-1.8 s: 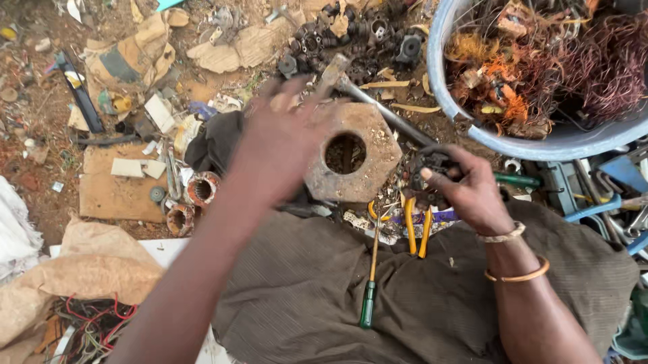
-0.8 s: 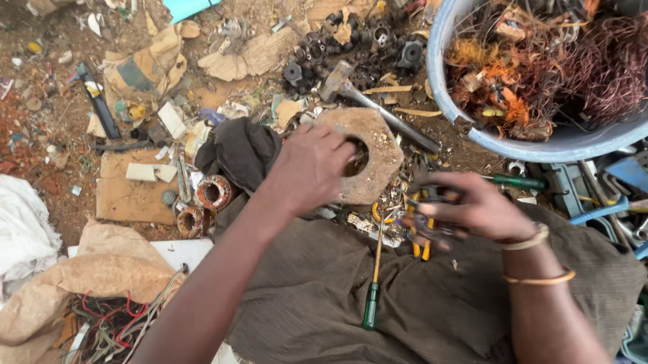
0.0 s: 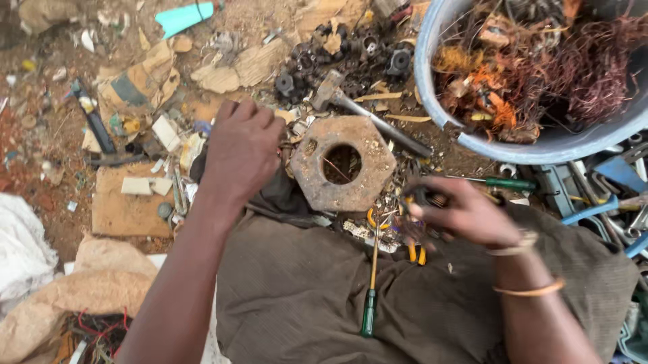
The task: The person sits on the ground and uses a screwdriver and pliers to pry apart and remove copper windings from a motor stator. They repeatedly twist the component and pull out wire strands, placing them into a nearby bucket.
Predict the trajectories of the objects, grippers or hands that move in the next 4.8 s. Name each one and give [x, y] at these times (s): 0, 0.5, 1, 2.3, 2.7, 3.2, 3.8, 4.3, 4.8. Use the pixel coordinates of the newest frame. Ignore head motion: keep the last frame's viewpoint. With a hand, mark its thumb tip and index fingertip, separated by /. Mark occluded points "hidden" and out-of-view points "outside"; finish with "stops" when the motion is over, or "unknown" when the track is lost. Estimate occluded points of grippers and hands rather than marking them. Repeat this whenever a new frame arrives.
black motor stator with copper windings: [427, 210] [436, 203] [436, 178] [438, 196] [441, 191] [437, 211] [453, 168] [429, 202] [439, 174]
thin copper wire strand: [339, 170] [397, 191] hidden [400, 195] [402, 203] hidden hidden hidden [401, 191]
left hand: [270, 154]/[274, 147] [380, 200]/[379, 190] [384, 229]/[394, 227] [382, 201]/[383, 193] [382, 208]/[384, 200] [369, 192]/[379, 191] [352, 212]/[369, 209] [375, 197]/[382, 185] [382, 197]/[386, 188]
right hand: [419, 207]/[411, 190] [427, 198]/[419, 179] [426, 169]/[425, 149] [441, 187]/[432, 164] [437, 185]/[434, 162] [409, 203]/[398, 187] [434, 163]/[424, 148] [418, 196]/[411, 177] [437, 161]/[446, 139]

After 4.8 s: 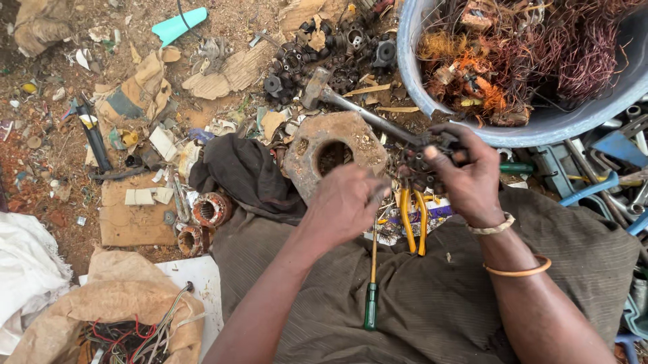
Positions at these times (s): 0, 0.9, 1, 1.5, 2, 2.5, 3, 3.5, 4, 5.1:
black motor stator with copper windings: [429, 164] [435, 195] [418, 186] [417, 175] [417, 192] [414, 196] [423, 167] [440, 183] [418, 191] [382, 173]
thin copper wire strand: [393, 184] hidden hidden hidden [375, 184] hidden hidden hidden hidden [329, 173]
left hand: [374, 191]/[378, 182] [327, 171]/[332, 165] [340, 183]/[353, 168] [295, 159]/[307, 147] [356, 197]/[357, 188] [365, 199]/[372, 181] [351, 224]/[357, 219] [312, 186]/[319, 181] [380, 194]/[378, 151] [314, 176]/[311, 167]
right hand: [426, 152]/[434, 129] [418, 185]/[404, 169] [408, 182]/[406, 165] [401, 179]/[398, 162] [405, 192]/[397, 173] [403, 187]/[397, 169] [415, 158]/[412, 144] [433, 165]/[418, 149] [422, 181]/[410, 162] [377, 171]/[378, 154]

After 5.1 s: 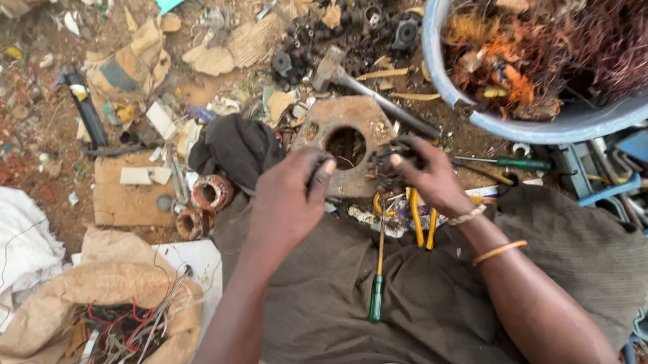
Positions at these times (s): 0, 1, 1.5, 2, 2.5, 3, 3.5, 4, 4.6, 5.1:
black motor stator with copper windings: [397, 164] [404, 188] [410, 204] stops
thin copper wire strand: [342, 162] [397, 173] [461, 155] [460, 191] [444, 165] [397, 191] [456, 168] [400, 203] [399, 199] [444, 174]
left hand: [331, 165]/[327, 155] [399, 191]/[402, 179] [362, 201]/[363, 186] [413, 218]/[415, 200] [375, 187]/[369, 178] [376, 184]/[362, 184] [381, 180]/[366, 164] [375, 180]/[373, 171] [371, 179]/[375, 168] [395, 167]/[397, 151]
right hand: [391, 161]/[391, 143] [399, 178]/[384, 170] [454, 149]/[430, 144] [529, 173]/[488, 191] [436, 183]/[425, 186] [391, 211]/[397, 207] [444, 155]/[431, 176] [389, 215]/[390, 207] [392, 217]/[389, 196] [414, 173]/[415, 160]

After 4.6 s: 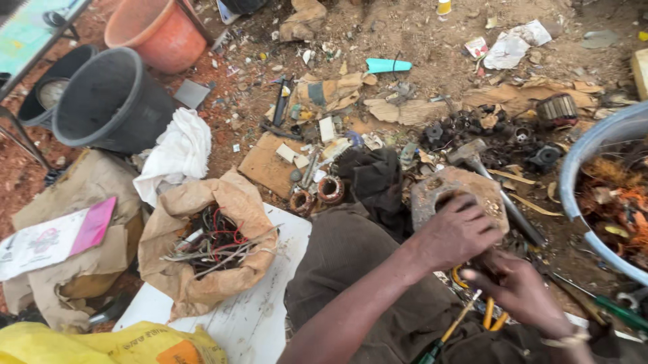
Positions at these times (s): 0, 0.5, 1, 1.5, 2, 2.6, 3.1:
thin copper wire strand: [488, 265] [538, 271] [600, 261] [584, 257] [620, 258] [600, 252] [610, 266]
left hand: [473, 236]/[480, 229] [495, 241]/[502, 231] [506, 270]/[504, 262] [504, 278]/[500, 277] [484, 250]/[489, 246] [487, 253]/[522, 248] [500, 225]/[484, 225]
right hand: [475, 276]/[479, 260] [508, 257]/[513, 249] [545, 253]/[559, 247] [632, 254]/[598, 254] outside/[616, 245] [623, 251]/[606, 251] [591, 241]/[563, 265]

